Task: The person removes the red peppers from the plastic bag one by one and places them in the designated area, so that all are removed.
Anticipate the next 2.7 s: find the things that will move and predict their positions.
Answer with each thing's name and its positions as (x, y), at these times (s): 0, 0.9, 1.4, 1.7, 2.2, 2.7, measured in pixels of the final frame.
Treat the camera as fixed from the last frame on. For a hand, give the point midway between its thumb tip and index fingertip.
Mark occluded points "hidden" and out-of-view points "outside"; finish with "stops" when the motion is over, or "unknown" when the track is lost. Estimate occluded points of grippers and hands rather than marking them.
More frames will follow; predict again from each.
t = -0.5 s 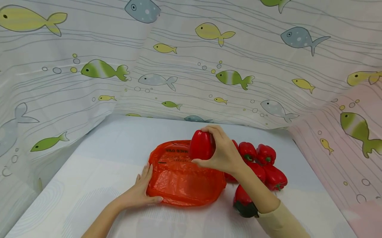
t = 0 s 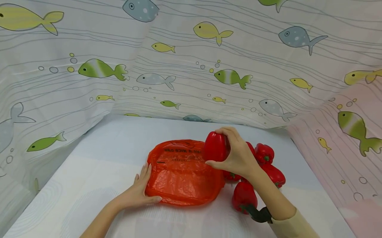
red bell pepper: (215, 147) (248, 155) (264, 167) (269, 174) (270, 193) hidden
right hand: (208, 147) (244, 155) (257, 167) (262, 175) (264, 196) unknown

